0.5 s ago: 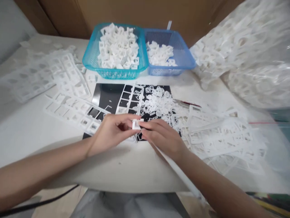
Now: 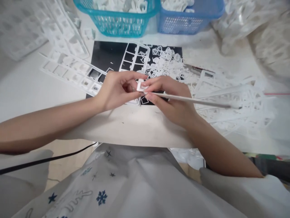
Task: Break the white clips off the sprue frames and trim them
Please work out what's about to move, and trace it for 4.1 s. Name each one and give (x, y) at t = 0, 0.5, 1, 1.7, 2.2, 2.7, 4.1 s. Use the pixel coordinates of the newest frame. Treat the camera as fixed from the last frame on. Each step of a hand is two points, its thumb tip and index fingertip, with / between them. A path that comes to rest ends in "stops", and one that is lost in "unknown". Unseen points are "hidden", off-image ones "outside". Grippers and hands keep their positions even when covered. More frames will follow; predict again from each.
white craft knife: (193, 101) (200, 96) (196, 98) (199, 90) (193, 89) (188, 87) (178, 99)
left hand: (143, 94)/(146, 80) (144, 94)/(146, 79) (143, 94)/(146, 80) (140, 88)/(147, 79) (141, 88)/(146, 81) (141, 88)/(146, 82) (141, 86)/(148, 78)
right hand: (147, 93)/(147, 98) (150, 91)/(151, 94) (150, 90)/(150, 92) (150, 86)/(148, 86) (147, 86)/(147, 86) (148, 85)/(147, 85) (150, 85)/(146, 83)

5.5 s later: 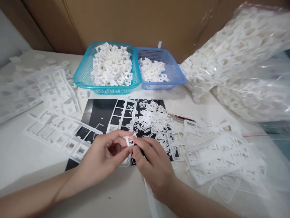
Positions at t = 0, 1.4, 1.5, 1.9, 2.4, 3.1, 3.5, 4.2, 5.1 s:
white craft knife: (150, 195) (172, 176) (173, 177) (169, 179) (166, 180) (163, 180) (181, 175) (164, 177) (159, 189)
left hand: (131, 145)/(133, 136) (127, 143)/(136, 136) (125, 143)/(135, 135) (127, 144)/(137, 134) (126, 144)/(132, 127) (126, 143)/(134, 135) (127, 143)/(132, 135) (127, 144)/(134, 134) (127, 145)/(131, 129)

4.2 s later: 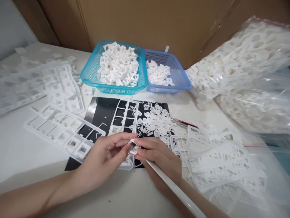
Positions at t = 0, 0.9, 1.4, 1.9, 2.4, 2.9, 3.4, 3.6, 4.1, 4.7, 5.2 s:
white craft knife: (172, 185) (165, 197) (195, 181) (192, 158) (184, 172) (193, 164) (176, 178) (166, 186) (154, 194) (194, 144) (185, 168)
white square plastic clip: (133, 147) (135, 147) (129, 142) (126, 143) (127, 144) (127, 146) (127, 147) (126, 147) (128, 147) hidden hidden
left hand: (131, 146)/(139, 137) (132, 147)/(135, 131) (129, 147)/(128, 141) (131, 142)/(121, 143) (132, 145)/(123, 145) (131, 147)/(123, 146) (129, 150)/(126, 147) (129, 149)/(129, 148) (130, 148)/(126, 149) (120, 78)/(116, 72) (129, 143)/(130, 137)
right hand: (140, 154)/(136, 155) (142, 149)/(135, 141) (171, 134)/(168, 129) (153, 141)/(151, 144) (142, 151)/(138, 152) (153, 138)/(149, 139) (139, 154)/(136, 155) (139, 155)/(133, 154) (141, 155)/(131, 151) (159, 132)/(159, 137) (161, 136)/(165, 135)

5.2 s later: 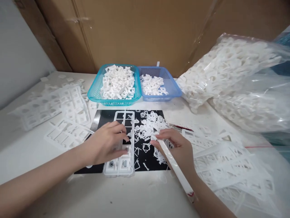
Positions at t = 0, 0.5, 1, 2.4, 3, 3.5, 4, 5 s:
white craft knife: (174, 167) (165, 163) (155, 178) (153, 189) (184, 167) (181, 177) (176, 178) (165, 180)
white square plastic clip: (126, 150) (129, 149) (130, 152) (120, 139) (140, 142) (139, 146) (138, 146) (140, 143)
left hand: (127, 147)/(128, 142) (128, 145)/(129, 148) (130, 146)/(130, 152) (118, 135)/(120, 137) (140, 153)/(148, 139) (136, 150)/(147, 140) (138, 149)/(138, 145) (138, 147)/(143, 141)
right hand: (153, 139)/(157, 139) (141, 149)/(143, 161) (141, 150)/(140, 162) (141, 156)/(140, 166) (149, 155)/(147, 156) (144, 160)/(141, 158) unknown

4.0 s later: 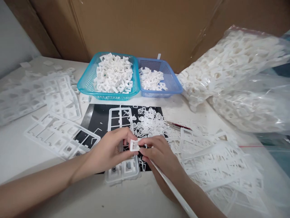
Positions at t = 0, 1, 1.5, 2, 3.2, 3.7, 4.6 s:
white craft knife: (176, 185) (164, 187) (168, 185) (157, 187) (185, 153) (180, 157) (141, 166)
white square plastic clip: (135, 145) (137, 143) (137, 143) (136, 144) (121, 103) hidden hidden
left hand: (134, 149)/(135, 144) (134, 147)/(139, 141) (134, 147)/(138, 142) (133, 148)/(138, 144) (126, 103)/(127, 100) (109, 82)/(102, 77) (114, 142)/(118, 142)

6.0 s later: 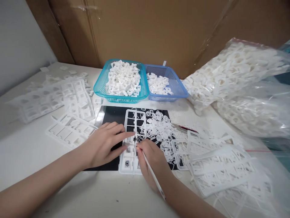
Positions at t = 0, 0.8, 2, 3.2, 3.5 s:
white craft knife: (152, 173) (152, 173) (179, 185) (177, 180) (168, 182)
white square plastic clip: (130, 140) (106, 114) (134, 161) (134, 148) (135, 148)
left hand: (125, 142)/(134, 135) (108, 114)/(109, 112) (133, 166)/(141, 156) (133, 153)/(138, 141) (132, 154)/(139, 142)
right hand: (141, 147)/(137, 153) (141, 150)/(135, 152) (142, 166)/(137, 165) (146, 159)/(141, 159) (145, 160)/(139, 159)

